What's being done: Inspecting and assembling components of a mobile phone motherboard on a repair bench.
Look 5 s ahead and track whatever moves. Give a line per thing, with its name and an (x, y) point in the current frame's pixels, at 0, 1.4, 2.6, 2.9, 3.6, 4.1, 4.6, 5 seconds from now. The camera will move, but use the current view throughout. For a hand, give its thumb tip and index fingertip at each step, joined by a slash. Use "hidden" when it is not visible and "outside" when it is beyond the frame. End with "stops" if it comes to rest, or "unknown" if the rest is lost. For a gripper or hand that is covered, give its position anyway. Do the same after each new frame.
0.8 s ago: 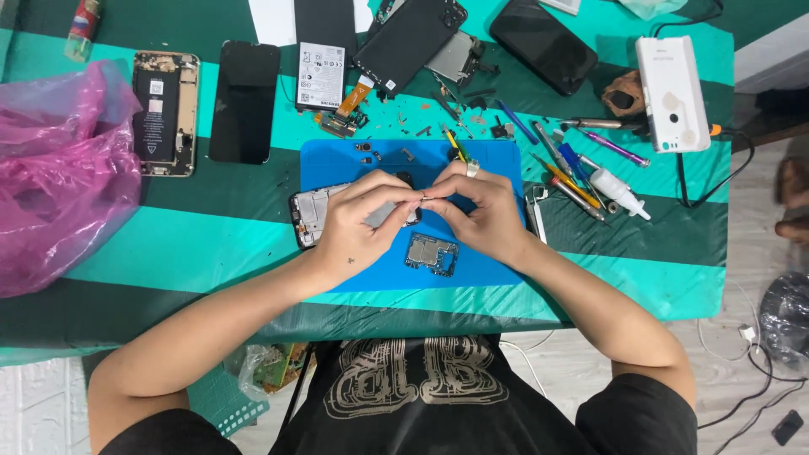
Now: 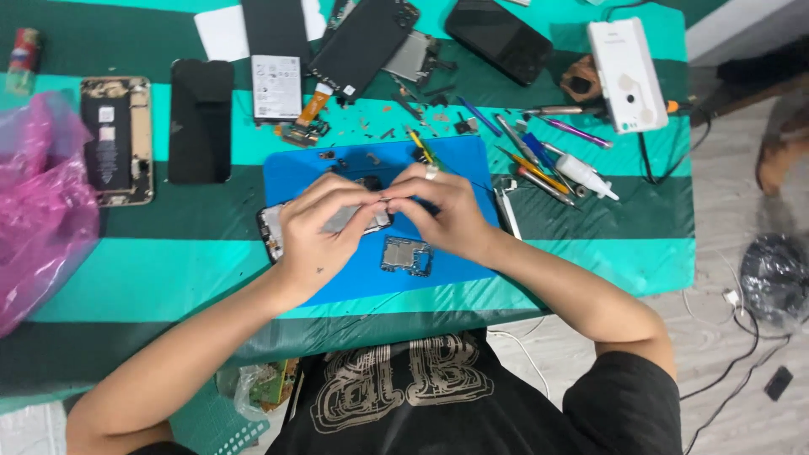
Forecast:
right hand: (389, 197)/(380, 198) (385, 211)/(375, 216) (390, 207)/(378, 213) (395, 194)/(384, 189) (391, 206)/(386, 198) (389, 207)/(379, 199) (390, 212)/(382, 212) (389, 206)/(381, 206)

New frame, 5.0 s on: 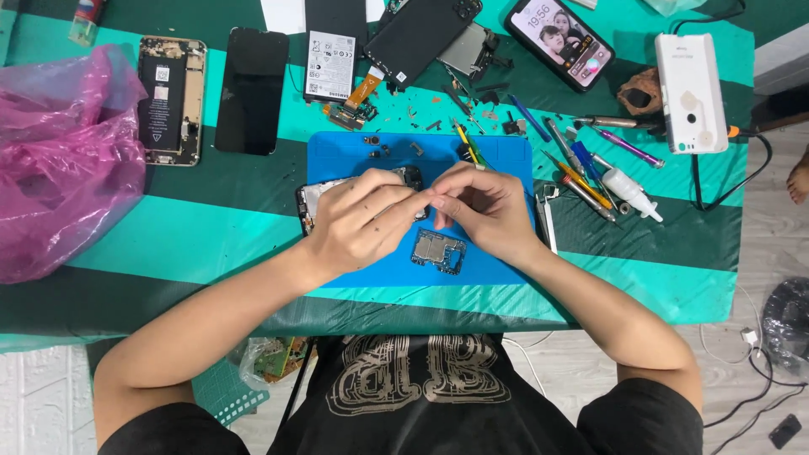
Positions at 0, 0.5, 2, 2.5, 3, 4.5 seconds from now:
right hand: (433, 198)/(426, 197) (437, 190)/(431, 183) (435, 196)/(430, 206) (436, 206)/(433, 209) (435, 202)/(430, 205) (479, 148)/(480, 114)

